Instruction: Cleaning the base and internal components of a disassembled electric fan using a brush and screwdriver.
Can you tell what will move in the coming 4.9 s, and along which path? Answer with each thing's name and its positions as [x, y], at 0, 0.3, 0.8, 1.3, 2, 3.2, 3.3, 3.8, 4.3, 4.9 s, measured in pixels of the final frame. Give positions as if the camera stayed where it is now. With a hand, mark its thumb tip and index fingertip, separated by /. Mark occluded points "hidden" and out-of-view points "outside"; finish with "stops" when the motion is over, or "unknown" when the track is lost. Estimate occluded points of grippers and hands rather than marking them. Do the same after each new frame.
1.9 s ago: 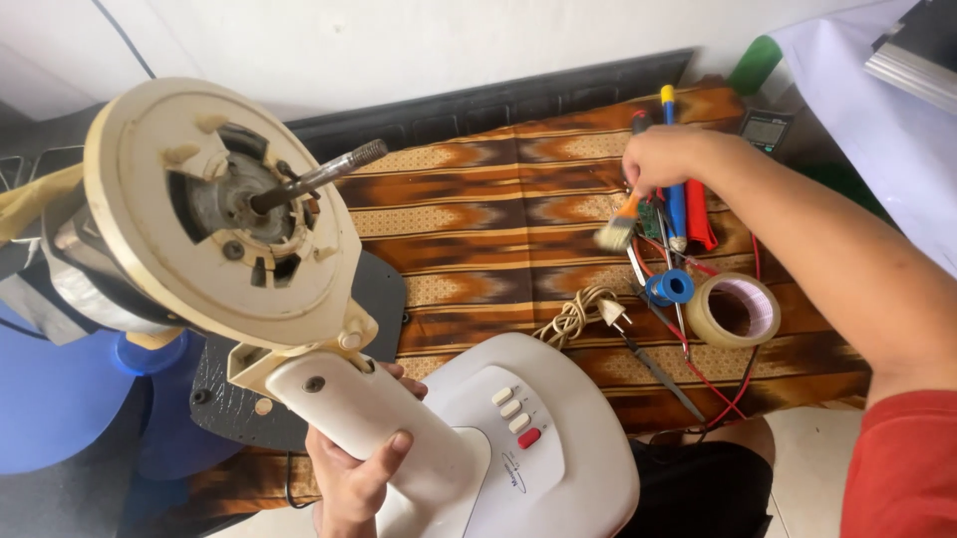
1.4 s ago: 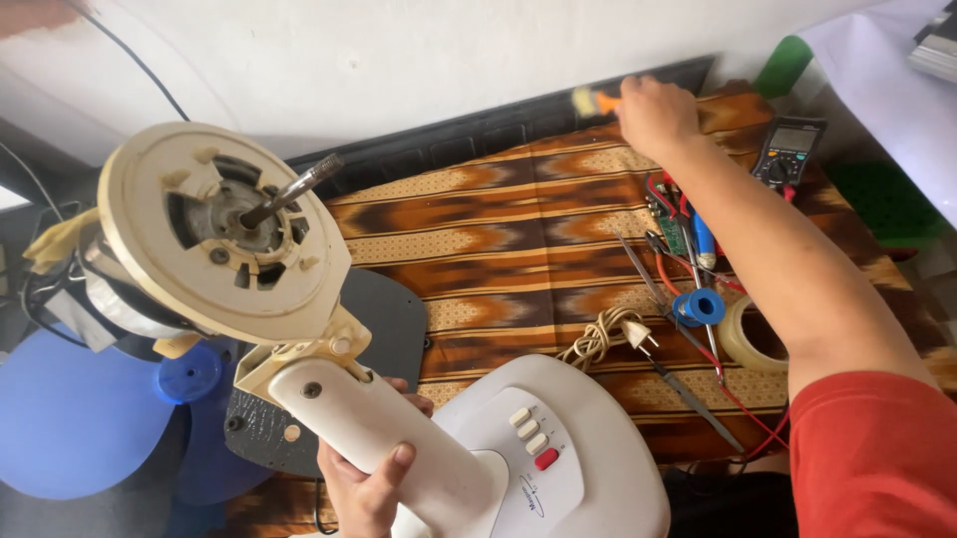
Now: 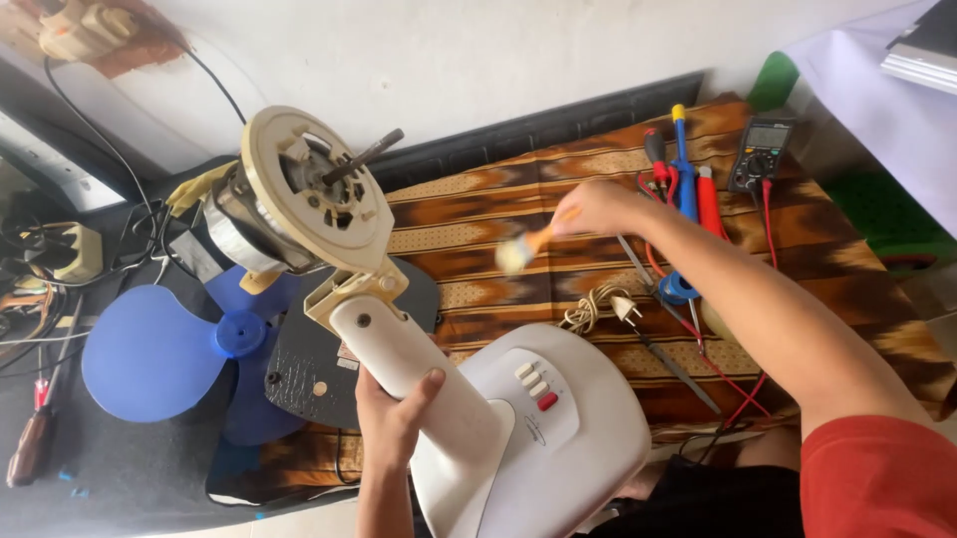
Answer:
white electric fan body: [411, 366] [418, 368] [429, 203] [453, 121] [462, 186] [475, 199] [472, 198] stops
orange-handled paintbrush: [538, 239] [604, 194] [747, 216] [594, 238] [650, 189] [548, 248] [528, 270] [500, 207] [567, 234] [595, 283]
left hand: [441, 371]/[416, 340] [427, 318]/[379, 321] [390, 112]/[367, 106] outside/[370, 19] [428, 104]/[385, 113] [498, 260]/[468, 229] [504, 272]/[476, 241] [535, 307]/[504, 270] stops
right hand: [555, 230]/[555, 235] [616, 197]/[619, 195] [772, 255]/[773, 237] [573, 297]/[584, 271] [650, 239]/[639, 213] [556, 251]/[549, 249] [542, 267]/[531, 267] [520, 221]/[508, 212] [575, 242]/[570, 239] [590, 321]/[590, 298]

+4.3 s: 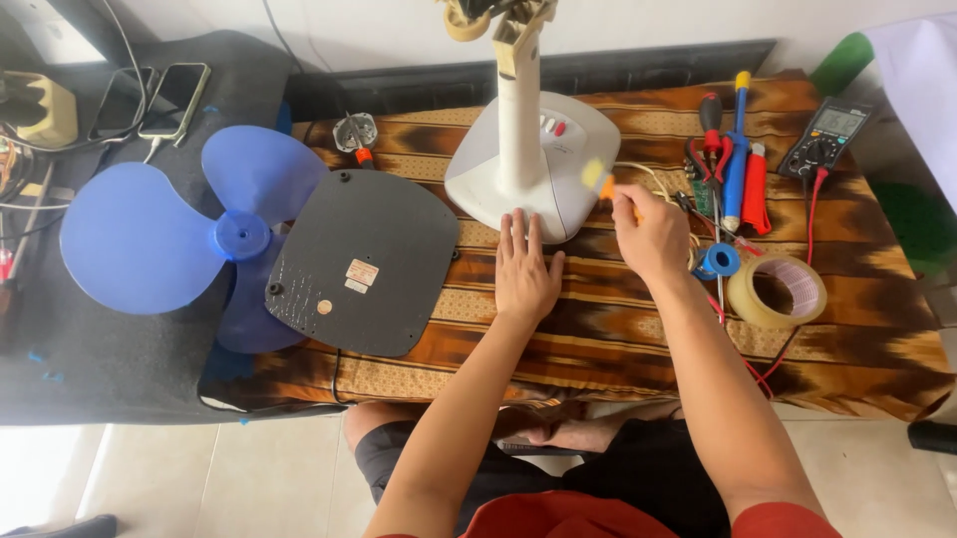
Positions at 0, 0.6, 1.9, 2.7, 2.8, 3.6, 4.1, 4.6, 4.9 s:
orange-handled paintbrush: [610, 190] [626, 248] [636, 260] stops
thin metal screwdriver: [707, 294] [707, 294] [556, 190] [554, 186] [550, 170] hidden hidden hidden hidden
right hand: [619, 199]/[613, 195] [615, 284]/[618, 260] [561, 214]/[557, 200] [564, 224]/[560, 211] [558, 202]/[554, 192] [715, 203]/[712, 199] [744, 217]/[763, 190] [648, 252]/[664, 217] [661, 243]/[670, 214]

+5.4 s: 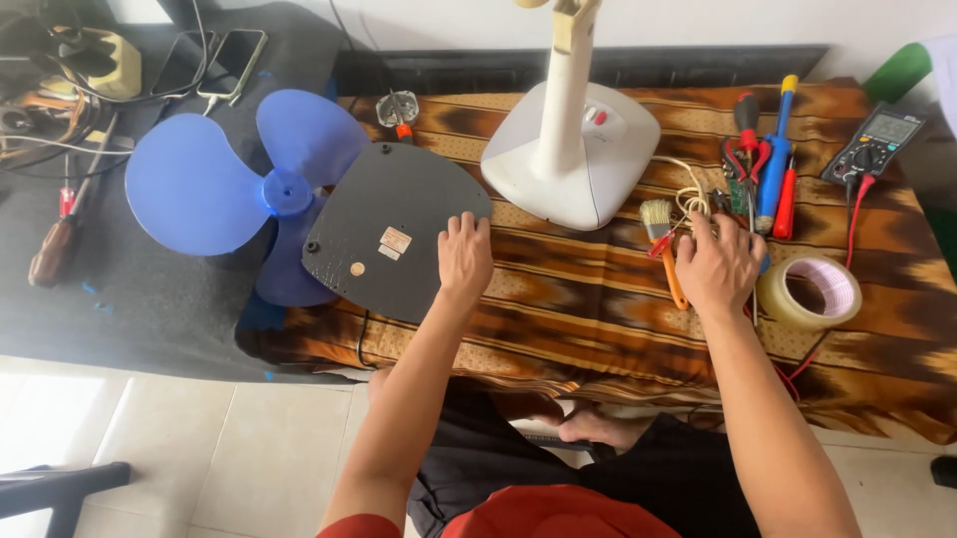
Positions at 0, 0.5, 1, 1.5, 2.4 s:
orange-handled paintbrush: [667, 254] [667, 254] [667, 254] [667, 254] [656, 224]
left hand: [479, 243]/[481, 237] [483, 242]/[484, 243] [483, 233]/[482, 231] [542, 249]/[526, 241] [541, 247]/[525, 243]
right hand: [689, 237]/[696, 216] [686, 241]/[695, 219] [685, 240]/[693, 221] [689, 237]/[704, 211] [652, 255]/[644, 232]

